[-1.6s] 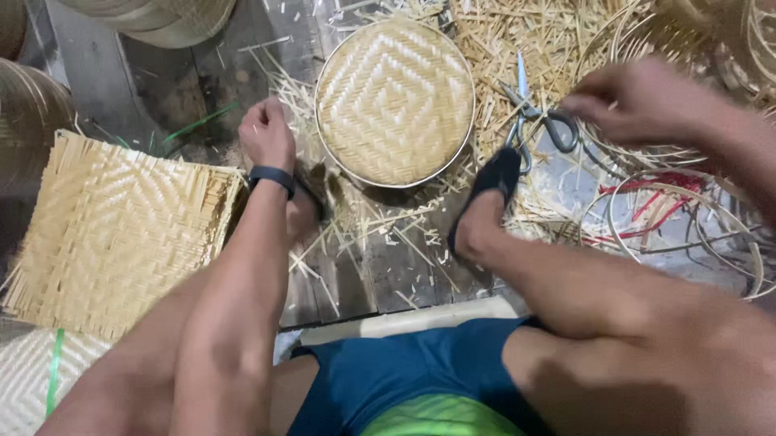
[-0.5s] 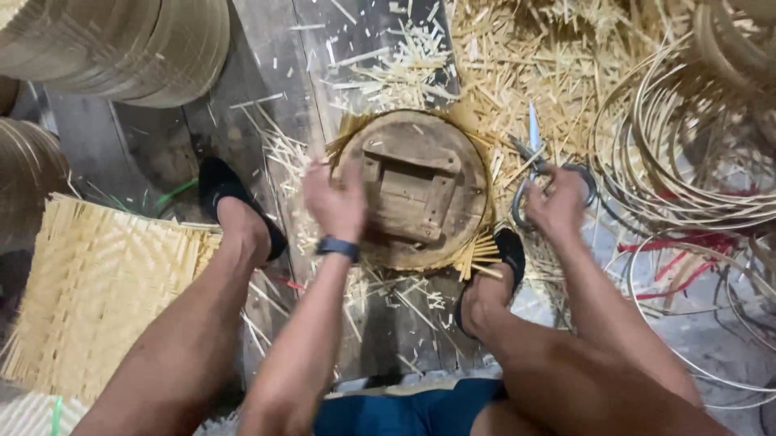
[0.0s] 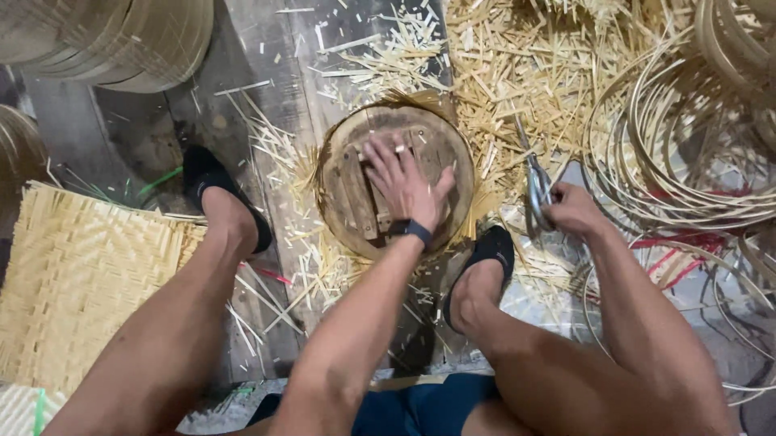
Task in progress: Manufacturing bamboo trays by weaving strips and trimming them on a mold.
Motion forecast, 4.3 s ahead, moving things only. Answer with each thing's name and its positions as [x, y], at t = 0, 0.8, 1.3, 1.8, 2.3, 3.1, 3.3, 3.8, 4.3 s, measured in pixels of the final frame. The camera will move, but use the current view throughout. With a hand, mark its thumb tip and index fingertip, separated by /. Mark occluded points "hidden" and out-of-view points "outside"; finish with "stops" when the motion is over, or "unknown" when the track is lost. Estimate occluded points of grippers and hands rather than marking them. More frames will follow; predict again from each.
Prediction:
large metal scissors: [535, 179] [480, 145] [485, 141] [476, 143] [491, 150] [479, 148] [486, 149] [483, 144] [471, 146]
round wooden mold: [396, 180] [397, 186] [398, 188] [396, 189] stops
round woven bamboo tray: [396, 180] [397, 186] [398, 188] [396, 189] stops
left hand: [451, 172]/[394, 134] [448, 200]/[416, 142] [433, 233]/[437, 164] [457, 199]/[405, 168] [447, 228]/[411, 178] [414, 262]/[417, 205] [398, 267]/[418, 213] [445, 203]/[393, 154] [435, 226]/[416, 163]
right hand: [539, 211]/[548, 205] [481, 160]/[511, 139] [484, 161]/[517, 139] [485, 167]/[508, 143] [509, 162]/[516, 154] [488, 161]/[508, 140] [494, 166]/[516, 153] [483, 165]/[517, 147] [477, 156]/[509, 139]

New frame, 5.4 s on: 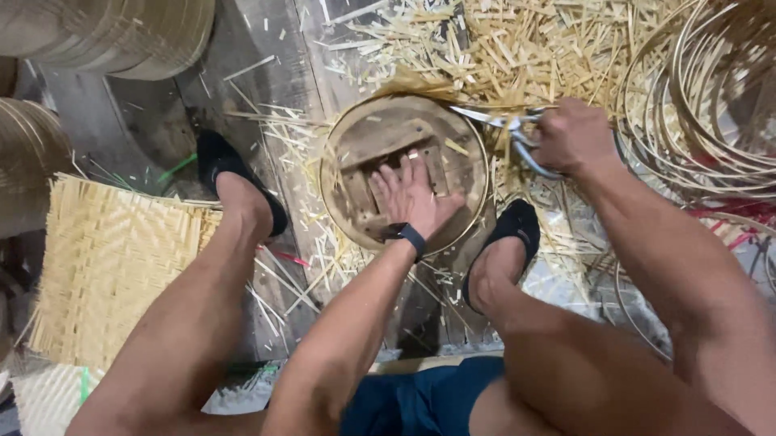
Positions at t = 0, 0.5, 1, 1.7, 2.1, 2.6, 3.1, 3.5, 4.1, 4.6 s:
large metal scissors: [515, 127] [516, 123] [524, 120] [577, 102] [568, 105] stops
round wooden mold: [405, 173] [406, 171] [404, 179] [420, 179] [416, 184] [409, 187] [408, 178] [411, 151] [398, 141] [482, 161]
round woven bamboo tray: [405, 173] [405, 171] [404, 179] [416, 179] [414, 183] [410, 186] [408, 178] [411, 152] [397, 142] [441, 99]
left hand: [460, 192]/[409, 148] [445, 224]/[423, 161] [417, 234]/[428, 177] [421, 92]/[413, 75] [448, 110]/[434, 106] [356, 132]/[346, 133] [328, 191]/[328, 191] [364, 209]/[362, 215] [374, 214]/[354, 206] [418, 168]/[377, 124]
right hand: [529, 141]/[545, 133] [536, 138]/[548, 128] [538, 137]/[556, 134] [550, 145]/[575, 125] [481, 176]/[489, 181] [481, 172]/[500, 153] [471, 210]/[477, 205] [484, 186]/[489, 180] [472, 160]/[497, 131] [558, 112]/[490, 98]

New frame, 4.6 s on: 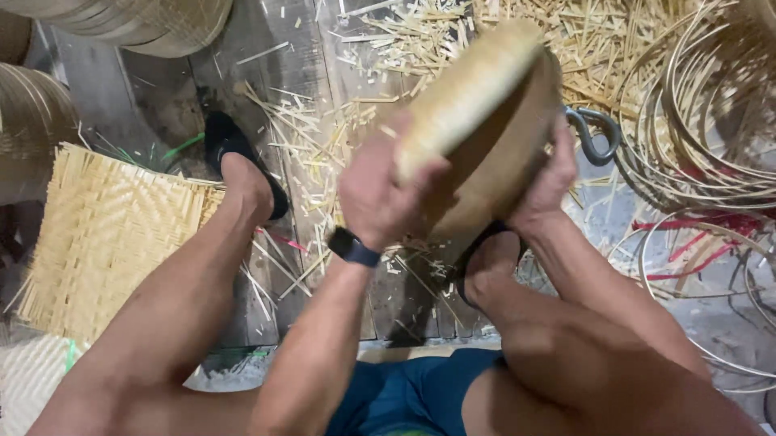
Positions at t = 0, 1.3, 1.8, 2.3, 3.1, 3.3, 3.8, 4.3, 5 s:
round wooden mold: [497, 163] [402, 149] [402, 149] [402, 149] [402, 149] [402, 149] [402, 149] [402, 149] hidden
round woven bamboo tray: [467, 99] [417, 49] outside hidden hidden hidden hidden hidden hidden
square woven bamboo mat: [115, 240] [115, 240] [115, 240] [115, 240] [115, 240] [73, 277] [72, 281] outside [402, 141]
left hand: [439, 161]/[404, 118] [352, 159]/[377, 142] outside unknown
right hand: [571, 123]/[507, 107] [498, 210]/[503, 210] [501, 214]/[507, 214] [501, 213]/[508, 212] [500, 212]/[509, 214] [500, 209]/[509, 211] [501, 206]/[510, 206] [512, 195]/[519, 192] [480, 152]/[505, 136]

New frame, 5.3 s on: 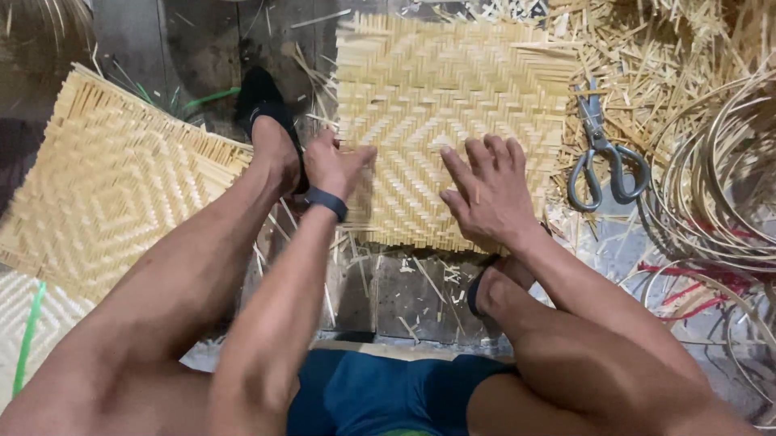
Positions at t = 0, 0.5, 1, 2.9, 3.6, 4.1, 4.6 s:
bamboo rim hoop: hidden hidden hidden hidden hidden [448, 126] [434, 137]
left hand: [373, 151]/[353, 151] [374, 165]/[365, 155] [359, 148]/[334, 139] [382, 115]/[345, 77] [441, 130]/[419, 84] [318, 94]/[327, 93] [345, 133]/[342, 106]
right hand: [443, 193]/[447, 150] [442, 196]/[447, 152] outside outside unknown

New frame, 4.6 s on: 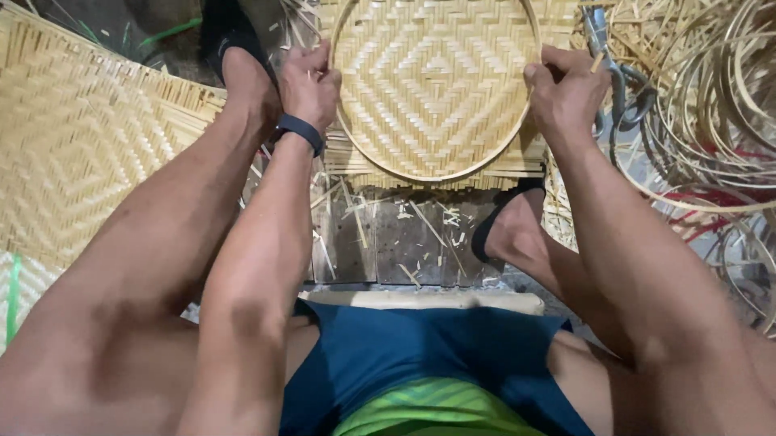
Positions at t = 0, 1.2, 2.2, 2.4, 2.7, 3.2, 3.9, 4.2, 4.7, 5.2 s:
large metal scissors: [612, 73] [612, 73] [612, 73] [612, 73] [612, 73] [612, 73] [612, 73] [612, 73] [612, 73] [584, 84]
round wooden mold: hidden hidden hidden hidden hidden hidden hidden hidden [449, 75] [437, 94]
square woven bamboo mat: [434, 70] [434, 70] [441, 60] [444, 76] [439, 77] [440, 80] [424, 63] [421, 80] [449, 75] [437, 94]
bamboo rim hoop: [434, 73] [439, 71] [447, 56] [454, 70] [446, 73] [444, 77] [425, 65] [421, 80] [449, 75] [437, 94]
left hand: [334, 73]/[328, 41] [341, 81]/[333, 71] outside outside outside outside [295, 3]/[287, 9] [306, 33]/[334, 50] [310, 24]/[343, 37] [490, 53]/[408, 40]
right hand: [535, 66]/[547, 52] [538, 71]/[542, 73] outside outside outside/[512, 13] outside/[513, 26] [680, 28]/[694, 31] [533, 46]/[513, 71] [577, 59]/[540, 66] [571, 134]/[602, 111]

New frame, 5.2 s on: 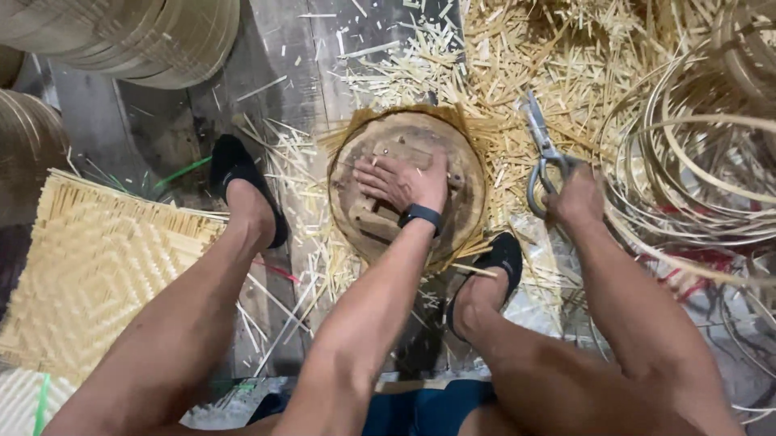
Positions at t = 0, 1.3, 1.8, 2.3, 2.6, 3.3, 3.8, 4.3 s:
large metal scissors: [548, 154] [520, 158] [510, 151] [506, 150] [497, 151] [503, 154] [498, 151] [507, 157]
left hand: [446, 149]/[376, 149] [442, 232]/[459, 173] [466, 197]/[415, 168] [452, 234]/[429, 181] [438, 248]/[433, 191] [462, 203]/[408, 154] [456, 231]/[437, 158] [429, 248]/[451, 180]
right hand: [547, 199]/[572, 175] [520, 178]/[541, 159] [508, 170]/[539, 144] [519, 172]/[536, 157] [507, 170]/[533, 152] [506, 176]/[538, 156] [506, 171]/[532, 153] [521, 174]/[534, 161]

